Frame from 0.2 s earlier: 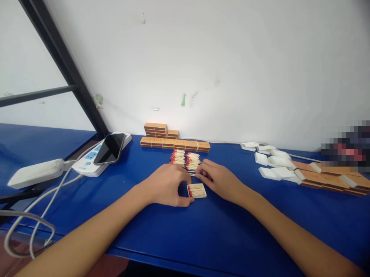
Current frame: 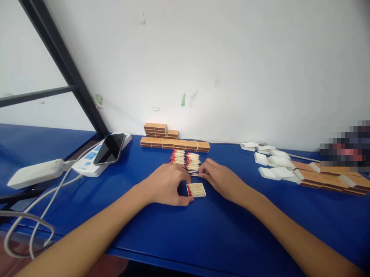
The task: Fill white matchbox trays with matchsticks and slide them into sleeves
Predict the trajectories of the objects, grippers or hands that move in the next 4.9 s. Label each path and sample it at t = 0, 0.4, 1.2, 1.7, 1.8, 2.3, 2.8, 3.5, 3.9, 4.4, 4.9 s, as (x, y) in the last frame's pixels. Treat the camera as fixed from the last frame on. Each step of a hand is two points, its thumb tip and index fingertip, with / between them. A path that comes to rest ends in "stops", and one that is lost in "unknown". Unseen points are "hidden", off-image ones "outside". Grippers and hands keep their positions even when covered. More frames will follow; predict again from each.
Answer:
red-tipped matchstick: hidden (193, 173) (192, 174) (192, 184) (193, 184) hidden hidden hidden hidden hidden hidden
red-tipped matchstick: hidden hidden hidden hidden hidden hidden (193, 172) (194, 176) (194, 176) (195, 177) (194, 183)
right hand: (201, 173)/(202, 176) (201, 177)/(202, 181) (197, 173)/(198, 176) (202, 184)/(202, 189) (201, 182)/(200, 187) (201, 184)/(191, 187) (200, 171)/(200, 174) (202, 174)/(202, 176) (202, 175)/(202, 176) (203, 174)/(204, 178) (203, 177)/(202, 180)

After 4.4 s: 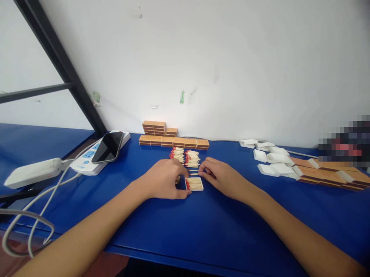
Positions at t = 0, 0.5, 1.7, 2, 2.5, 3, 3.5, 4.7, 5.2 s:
red-tipped matchstick: (194, 171) (194, 171) (194, 173) (194, 173) (192, 179) hidden hidden hidden hidden
red-tipped matchstick: hidden hidden hidden hidden (193, 170) (193, 171) (192, 180) hidden hidden
right hand: (202, 172)/(203, 175) (202, 174)/(201, 178) (201, 172)/(202, 174) (201, 172)/(203, 175) (200, 178)/(201, 182) (199, 170)/(200, 173) (200, 178)/(201, 181) (199, 172)/(194, 173) (196, 173)/(198, 175)

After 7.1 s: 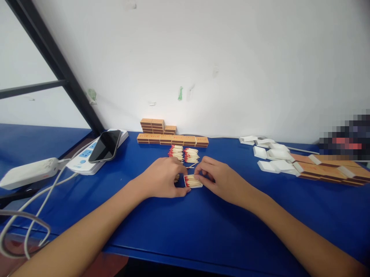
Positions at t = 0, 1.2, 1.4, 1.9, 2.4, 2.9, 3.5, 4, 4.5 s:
white matchbox tray with matches: (193, 182) (194, 182) (193, 182) (193, 181) (191, 167) (190, 159) (192, 162) (189, 172) (198, 153)
orange matchbox sleeve: (170, 127) (170, 127) (170, 127) (170, 127) (183, 118) (207, 157) (205, 159) (196, 169) (207, 152)
left hand: (188, 190)/(185, 181) (188, 190)/(186, 182) (188, 190)/(186, 181) (189, 191)/(185, 182) (187, 175)/(182, 168) (185, 167)/(184, 159) (188, 171)/(186, 160) (199, 186)/(194, 163) (192, 163)/(190, 144)
right hand: (200, 175)/(198, 179) (206, 184)/(199, 193) (206, 174)/(195, 177) (179, 125)/(185, 127) (188, 116)/(190, 122) (209, 153)/(211, 159) (209, 152)/(211, 159) (201, 162)/(191, 161) (212, 158)/(207, 148)

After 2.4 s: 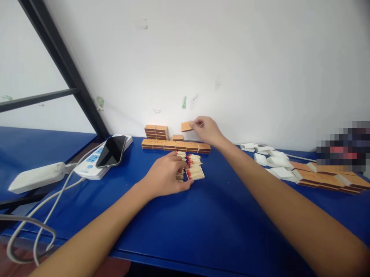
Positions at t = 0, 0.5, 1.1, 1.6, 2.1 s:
white matchbox tray with matches: (195, 173) (194, 165) (196, 169) (195, 178) (202, 159)
orange matchbox sleeve: (187, 126) (212, 164) (210, 166) (202, 176) (211, 160)
left hand: (192, 181)/(187, 174) (190, 173)/(188, 165) (192, 177)/(190, 167) (204, 192)/(199, 170) (198, 170)/(195, 152)
right hand: (192, 124)/(194, 130) (213, 161)/(215, 166) (214, 160)/(214, 166) (206, 169)/(196, 168) (215, 165)/(210, 155)

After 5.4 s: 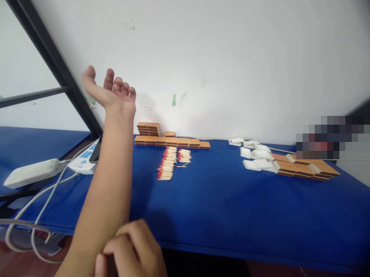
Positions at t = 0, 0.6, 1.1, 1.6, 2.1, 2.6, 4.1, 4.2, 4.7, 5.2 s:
white matchbox tray: (262, 163) (262, 163) (262, 165) (194, 150) (173, 147) (175, 150) (179, 158) (181, 160) (175, 153) (176, 156)
red-tipped matchstick: (181, 167) (181, 167) (181, 167) (181, 167) (181, 167) (178, 166) (186, 160) (183, 161) hidden hidden
left hand: (86, 66)/(112, 71) (118, 91)/(128, 101) (177, 144)/(172, 149) (189, 165)/(188, 149) (173, 153)/(170, 146) (175, 156)/(173, 149) (178, 165)/(175, 157) (181, 168)/(177, 160) (176, 159)/(170, 153) (177, 163)/(170, 157)

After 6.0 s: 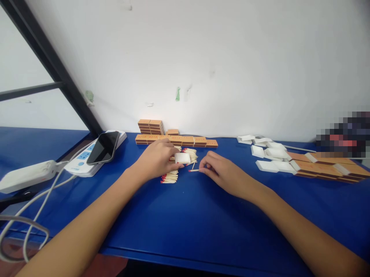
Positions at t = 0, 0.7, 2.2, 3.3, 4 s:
red-tipped matchstick: (194, 165) (194, 165) (196, 173) hidden hidden
right hand: (202, 168)/(202, 172) (199, 166)/(194, 164) (203, 168)/(202, 173) (202, 161)/(201, 163) (203, 160)/(203, 164)

